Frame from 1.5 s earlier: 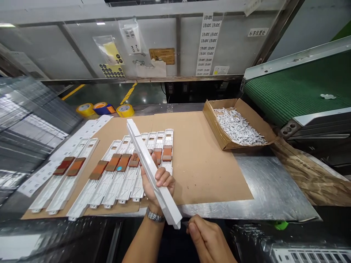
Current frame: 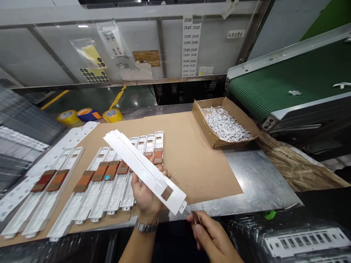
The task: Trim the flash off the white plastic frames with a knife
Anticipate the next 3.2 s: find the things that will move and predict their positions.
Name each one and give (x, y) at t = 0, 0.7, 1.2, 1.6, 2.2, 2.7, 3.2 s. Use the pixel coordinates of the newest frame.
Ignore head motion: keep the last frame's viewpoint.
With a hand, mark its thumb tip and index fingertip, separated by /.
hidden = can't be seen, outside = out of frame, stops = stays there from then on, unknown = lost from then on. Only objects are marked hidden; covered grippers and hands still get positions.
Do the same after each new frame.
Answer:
long white plastic frame: (145, 172) (125, 175) (125, 174) (125, 175) (160, 184) (136, 187) (158, 163)
craft knife with cream handle: (197, 223) (198, 203) (197, 203) (198, 203) (228, 201) (239, 194) (212, 222)
left hand: (138, 169)/(153, 158) (154, 175)/(148, 174) (156, 176)/(148, 175) (155, 176)/(149, 176) (166, 189)/(166, 177) (128, 174)/(143, 163) (169, 168)/(168, 170)
right hand: (195, 224)/(185, 224) (201, 208)/(198, 194) (200, 206)/(197, 194) (202, 206)/(199, 193) (217, 198)/(217, 181) (225, 185)/(216, 184) (211, 205)/(199, 212)

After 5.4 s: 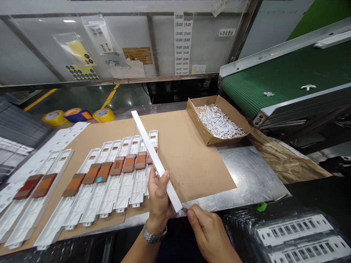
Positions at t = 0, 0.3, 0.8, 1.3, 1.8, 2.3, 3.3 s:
long white plastic frame: hidden hidden hidden (152, 155) (144, 161) (124, 165) (125, 166)
craft knife with cream handle: (186, 211) (187, 211) (186, 212) (187, 219) (203, 207) (196, 196) (203, 196)
right hand: (189, 212)/(194, 228) (189, 211)/(193, 227) (189, 212)/(193, 228) (191, 220)/(189, 230) (203, 210)/(193, 202) (198, 204)/(195, 191) (204, 201)/(200, 188)

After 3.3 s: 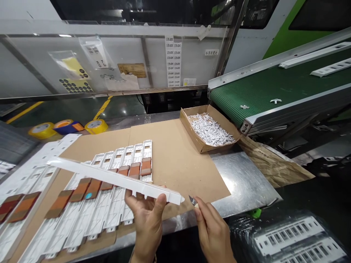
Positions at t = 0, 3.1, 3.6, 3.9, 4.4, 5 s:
long white plastic frame: (116, 180) (199, 215) (184, 194) (180, 189) (178, 184) (179, 185)
craft knife with cream handle: (196, 205) (264, 199) (237, 212) (214, 190) (190, 169) (184, 170)
right hand: (197, 210)/(193, 197) (241, 201)/(232, 187) (222, 207)/(223, 213) unknown

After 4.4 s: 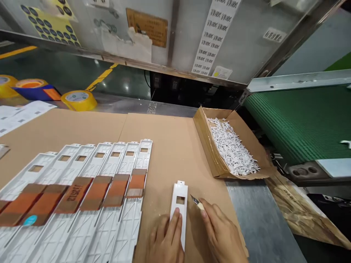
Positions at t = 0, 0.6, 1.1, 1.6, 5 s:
long white plastic frame: (178, 223) (178, 223) (178, 223) (178, 224) (190, 220)
craft knife with cream handle: (201, 207) (190, 204) (190, 203) (189, 202) hidden
left hand: (175, 236)/(182, 215) (177, 235)/(181, 220) (175, 235)/(181, 219) (175, 235)/(181, 219) (185, 248)/(194, 219)
right hand: (205, 212)/(199, 200) (193, 204)/(195, 205) (192, 202)/(193, 204) (191, 201)/(193, 204) unknown

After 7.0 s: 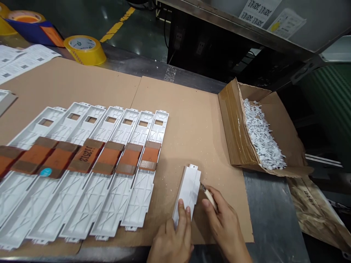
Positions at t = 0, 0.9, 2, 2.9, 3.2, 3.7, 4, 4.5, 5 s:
long white plastic frame: (185, 205) outside (185, 219) (187, 206) stops
craft knife with cream handle: (210, 199) (249, 260) (214, 199) (198, 201) (198, 200) (201, 196) (203, 193) (211, 179) (208, 181)
left hand: (183, 233)/(188, 209) outside/(188, 251) (184, 228)/(181, 200) (184, 224)/(185, 199) stops
right hand: (203, 198)/(201, 188) (225, 248)/(216, 218) (209, 199)/(207, 185) (204, 203)/(201, 198) (203, 203)/(200, 197) (204, 196)/(205, 195) (203, 193)/(208, 194) (203, 183)/(206, 186) (208, 181)/(212, 183)

